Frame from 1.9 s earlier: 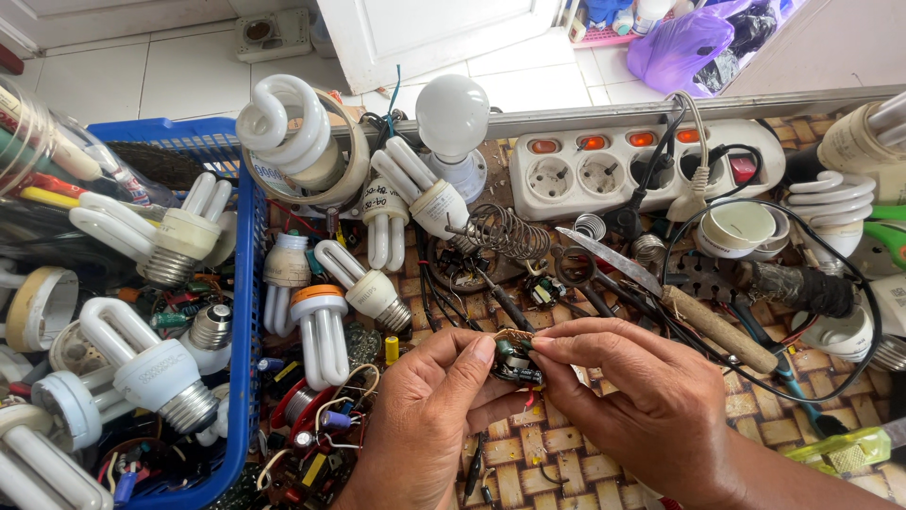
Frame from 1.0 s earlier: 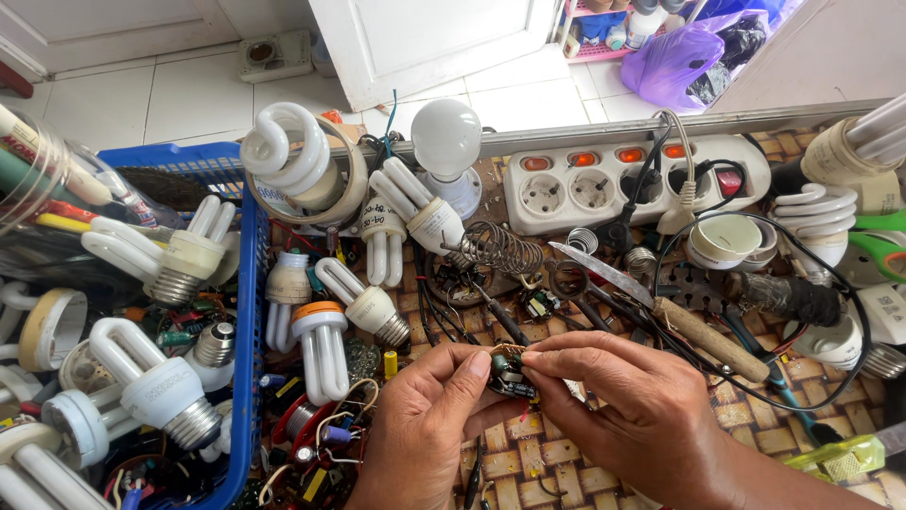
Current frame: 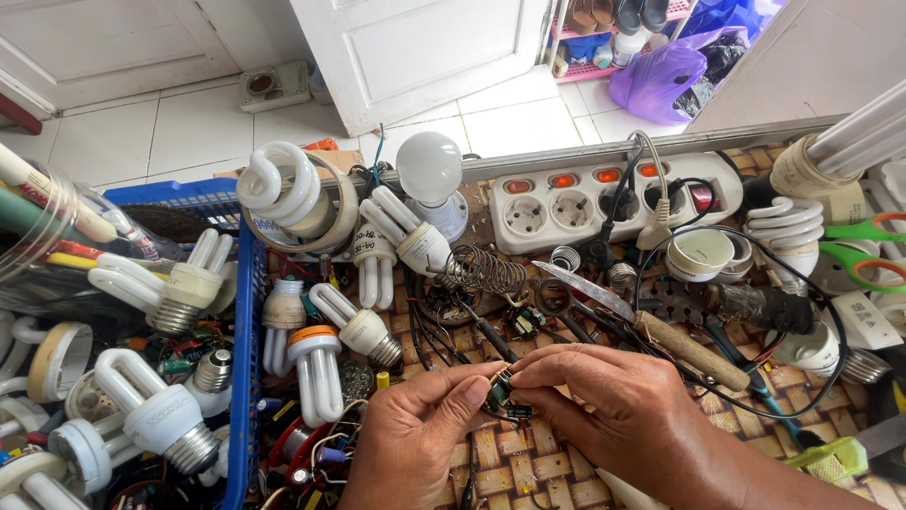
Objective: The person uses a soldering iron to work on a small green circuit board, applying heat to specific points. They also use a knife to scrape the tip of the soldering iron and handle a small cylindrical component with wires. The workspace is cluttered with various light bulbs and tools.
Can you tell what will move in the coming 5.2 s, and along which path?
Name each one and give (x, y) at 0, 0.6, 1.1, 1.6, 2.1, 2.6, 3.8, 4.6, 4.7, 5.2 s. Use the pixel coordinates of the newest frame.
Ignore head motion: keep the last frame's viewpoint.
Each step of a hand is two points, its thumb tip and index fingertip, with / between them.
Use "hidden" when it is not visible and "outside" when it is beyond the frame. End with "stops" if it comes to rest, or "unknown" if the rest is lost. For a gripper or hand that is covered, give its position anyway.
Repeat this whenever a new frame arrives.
small round green circuit board: (505, 395) (512, 396) (518, 408) (511, 383) (495, 386) (441, 353) (374, 339) (384, 339) (399, 347) (442, 366)
tiny component with wire leads: hidden hidden hidden hidden hidden hidden hidden (437, 396) (438, 400) (457, 389)
left hand: (485, 386)/(504, 366) (492, 392)/(508, 368) (508, 424)/(526, 370) (512, 433)/(481, 370) (480, 399)/(500, 364) (450, 375)/(452, 341) (380, 341)/(376, 319) (386, 341)/(381, 321) (406, 353)/(398, 330) (448, 379)/(440, 352)
right hand: (522, 393)/(518, 387) (527, 395)/(533, 386) (538, 421)/(535, 409) (521, 435)/(527, 411) (525, 409)/(531, 402) (510, 388)/(509, 372) (436, 371)/(472, 373) (451, 422)/(439, 407) (453, 413)/(447, 403) (468, 397)/(468, 397)

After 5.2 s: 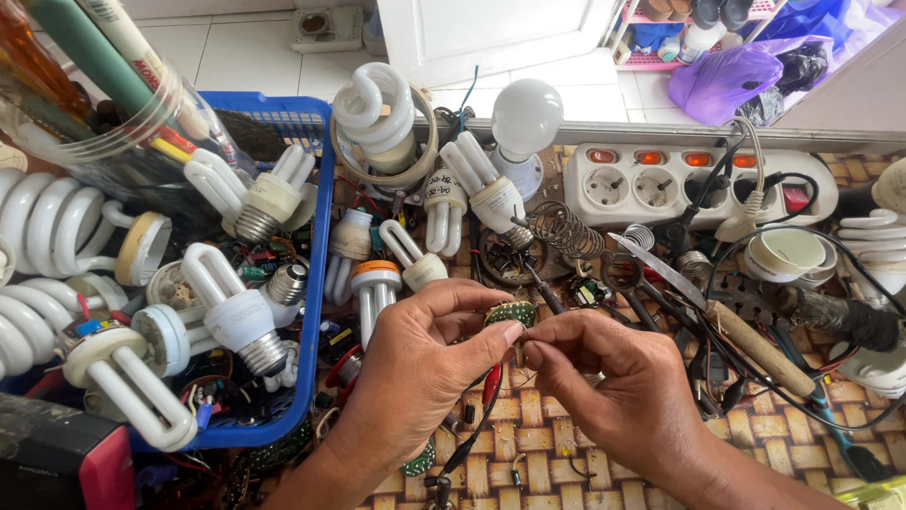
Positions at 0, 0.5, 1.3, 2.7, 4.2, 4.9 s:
small round green circuit board: (510, 316) (509, 311) (506, 322) (475, 299) stops
soldering iron: (549, 297) (549, 297) (549, 297) (620, 351) stops
left hand: (516, 328)/(509, 302) (510, 323)/(508, 296) (505, 325)/(511, 302) (476, 298)/(478, 283) stops
right hand: (534, 349)/(532, 350) (532, 352)/(533, 372) (521, 353)/(522, 373) (616, 378)/(637, 339) (603, 376)/(629, 341) (601, 372)/(633, 339)

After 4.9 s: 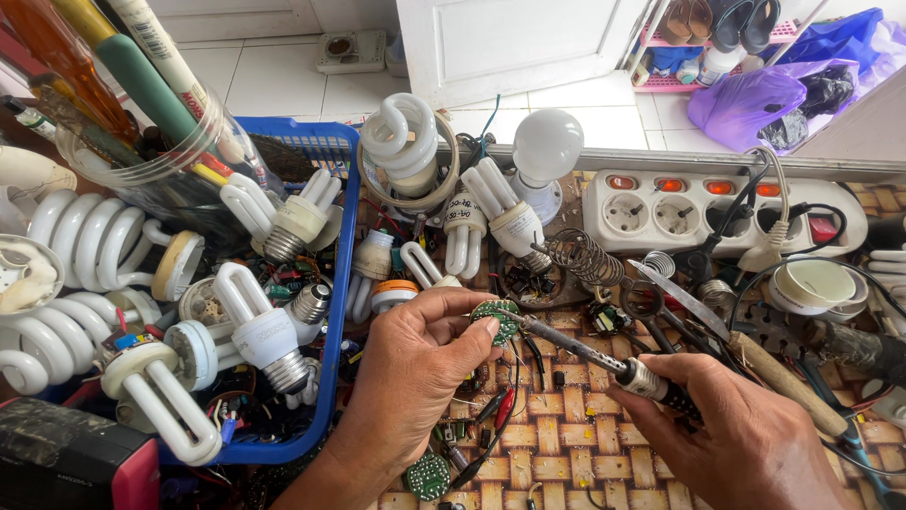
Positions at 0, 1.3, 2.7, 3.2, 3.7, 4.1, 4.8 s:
soldering iron: (640, 378) (644, 377) (652, 372) (654, 370) (652, 372) (656, 370) (660, 368)
right hand: (620, 401)/(654, 368) (625, 403)/(660, 362) (630, 389)/(666, 367) (637, 388)/(669, 358) (633, 393)/(667, 360) (642, 395)/(670, 365) (656, 393)/(672, 364)

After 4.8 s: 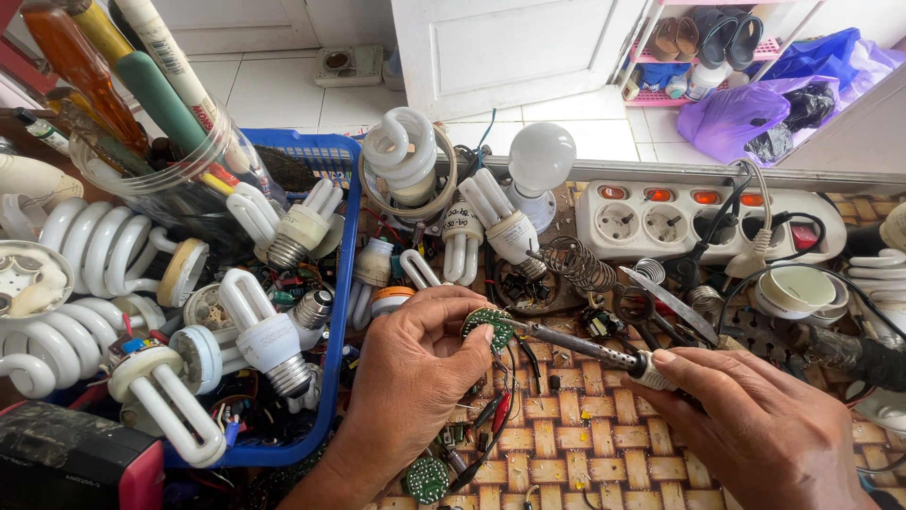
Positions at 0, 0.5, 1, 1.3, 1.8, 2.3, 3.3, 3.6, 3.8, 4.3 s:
small round green circuit board: (487, 329) (487, 328) (487, 327) (487, 327) (501, 334) (536, 364) stops
soldering iron: (651, 370) (652, 368) (650, 367) (649, 370) (648, 377) (584, 389) (594, 382) stops
left hand: (489, 331)/(499, 314) (489, 332)/(498, 313) (488, 329)/(493, 308) (490, 330)/(497, 314) (501, 337)/(505, 314) (536, 364)/(544, 340) (541, 372)/(543, 348) stops
right hand: (648, 393)/(663, 365) (645, 389)/(665, 364) (641, 390)/(661, 363) (642, 390)/(658, 362) (619, 405)/(642, 359) (548, 400)/(561, 400) (540, 406)/(564, 399) (545, 410)/(549, 377) (546, 408)/(552, 385) (548, 407)/(550, 392)

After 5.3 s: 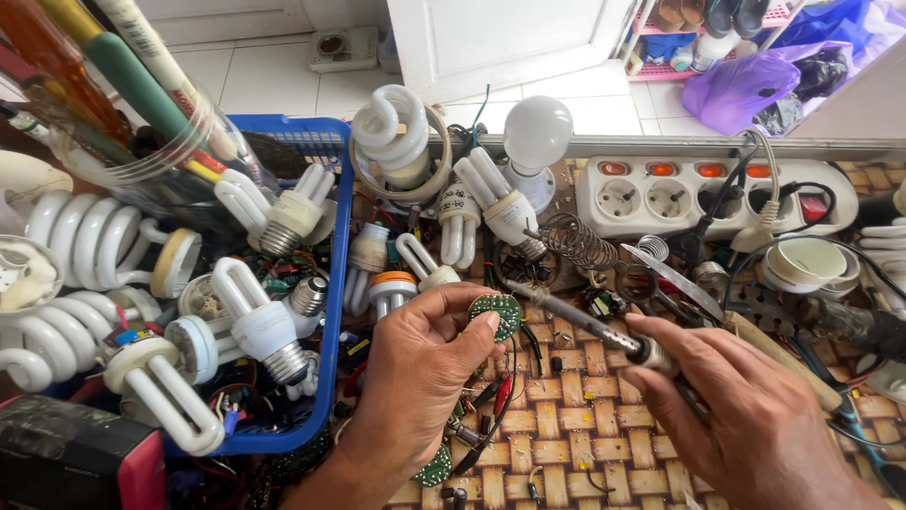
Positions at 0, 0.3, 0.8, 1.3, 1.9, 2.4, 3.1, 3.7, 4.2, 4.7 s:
right hand: (634, 378)/(629, 313) (620, 374)/(628, 326) (616, 375)/(624, 328) (612, 371)/(623, 330) (611, 375)/(622, 328) (611, 371)/(627, 321) (628, 363)/(646, 315) (631, 360)/(656, 320) (626, 360)/(652, 316) (632, 360)/(650, 315)

